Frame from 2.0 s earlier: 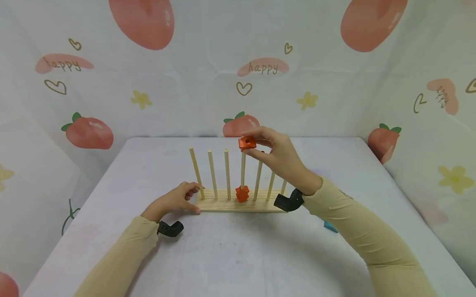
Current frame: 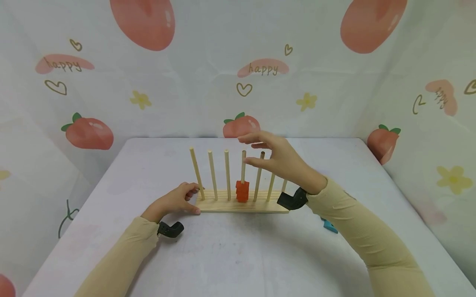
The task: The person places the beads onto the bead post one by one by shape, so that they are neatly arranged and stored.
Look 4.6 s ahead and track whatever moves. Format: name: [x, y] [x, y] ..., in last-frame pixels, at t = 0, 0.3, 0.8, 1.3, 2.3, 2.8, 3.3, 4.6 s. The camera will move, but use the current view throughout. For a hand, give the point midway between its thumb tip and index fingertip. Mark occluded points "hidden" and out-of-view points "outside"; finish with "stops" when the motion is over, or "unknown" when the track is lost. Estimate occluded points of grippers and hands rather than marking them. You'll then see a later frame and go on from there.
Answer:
white round bead: hidden hidden [309, 190] [309, 190] [309, 190] [308, 190] [309, 186] [305, 146]
right hand: [240, 152] [251, 148] [292, 146] [308, 166] [306, 187] [305, 191] [306, 186] [302, 147]

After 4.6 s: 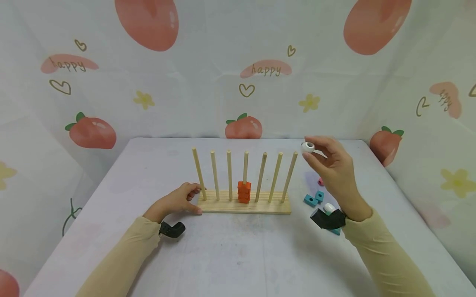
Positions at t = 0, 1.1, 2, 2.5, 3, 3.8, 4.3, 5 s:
white round bead: [308, 147] [267, 147] [257, 200] stops
right hand: [305, 148] [262, 149] [260, 152] [262, 151] [289, 150] [339, 174] [332, 200] [325, 208]

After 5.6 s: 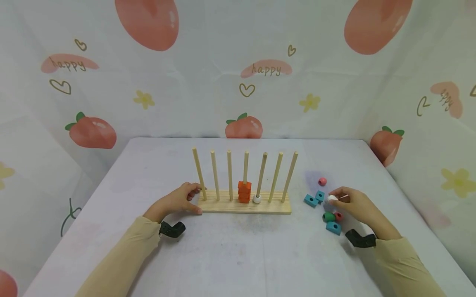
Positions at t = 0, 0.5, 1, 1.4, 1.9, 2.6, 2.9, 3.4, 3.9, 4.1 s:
white round bead: [332, 199] [325, 187] [312, 177] [304, 171] [292, 161] [278, 145] [272, 145] [267, 148] [258, 195] [258, 195]
right hand: [328, 201] [321, 186] [308, 177] [301, 174] [289, 163] [274, 146] [268, 145] [264, 149] stops

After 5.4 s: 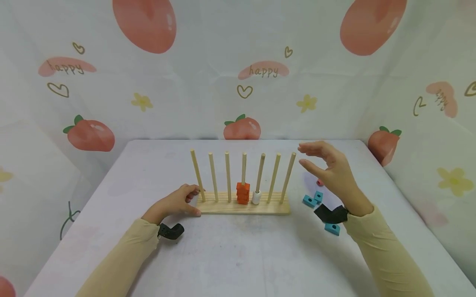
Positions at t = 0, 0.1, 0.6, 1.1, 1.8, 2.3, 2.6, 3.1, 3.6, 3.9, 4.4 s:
green cylinder bead: [327, 217] [327, 217] [327, 217] [327, 217] [326, 216] [326, 212] [322, 204] [311, 197] [303, 185] [296, 178] [284, 168]
right hand: [300, 156] [303, 160] [310, 188] [318, 207] [321, 216] [320, 214] [319, 208] [307, 199] [299, 188] [290, 181] [278, 171]

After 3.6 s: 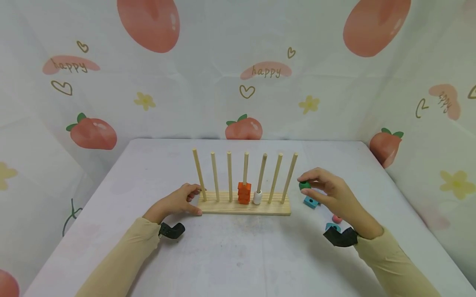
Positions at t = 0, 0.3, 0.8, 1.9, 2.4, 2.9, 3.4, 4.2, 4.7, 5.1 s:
green cylinder bead: [304, 186] [298, 178] [286, 169] [279, 145] [270, 147] [268, 149] [266, 151] [259, 189] stops
right hand: [300, 188] [292, 182] [280, 172] [273, 147] [265, 151] [263, 152] [262, 153] [260, 156] [261, 153] [277, 145]

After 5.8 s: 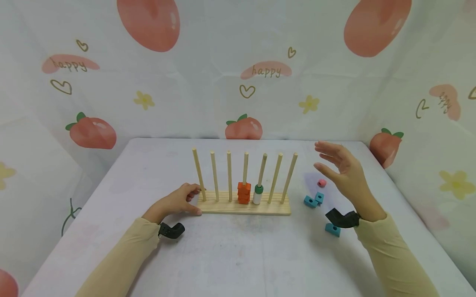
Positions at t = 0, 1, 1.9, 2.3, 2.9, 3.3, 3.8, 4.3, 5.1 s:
blue block bead: [310, 201] [310, 201] [308, 200] [312, 193] [314, 182] [317, 172] [316, 164] [305, 152] [285, 150]
right hand: [315, 156] [308, 197] [305, 203] [307, 192] [313, 184] [316, 173] [316, 166] [305, 153] [284, 151]

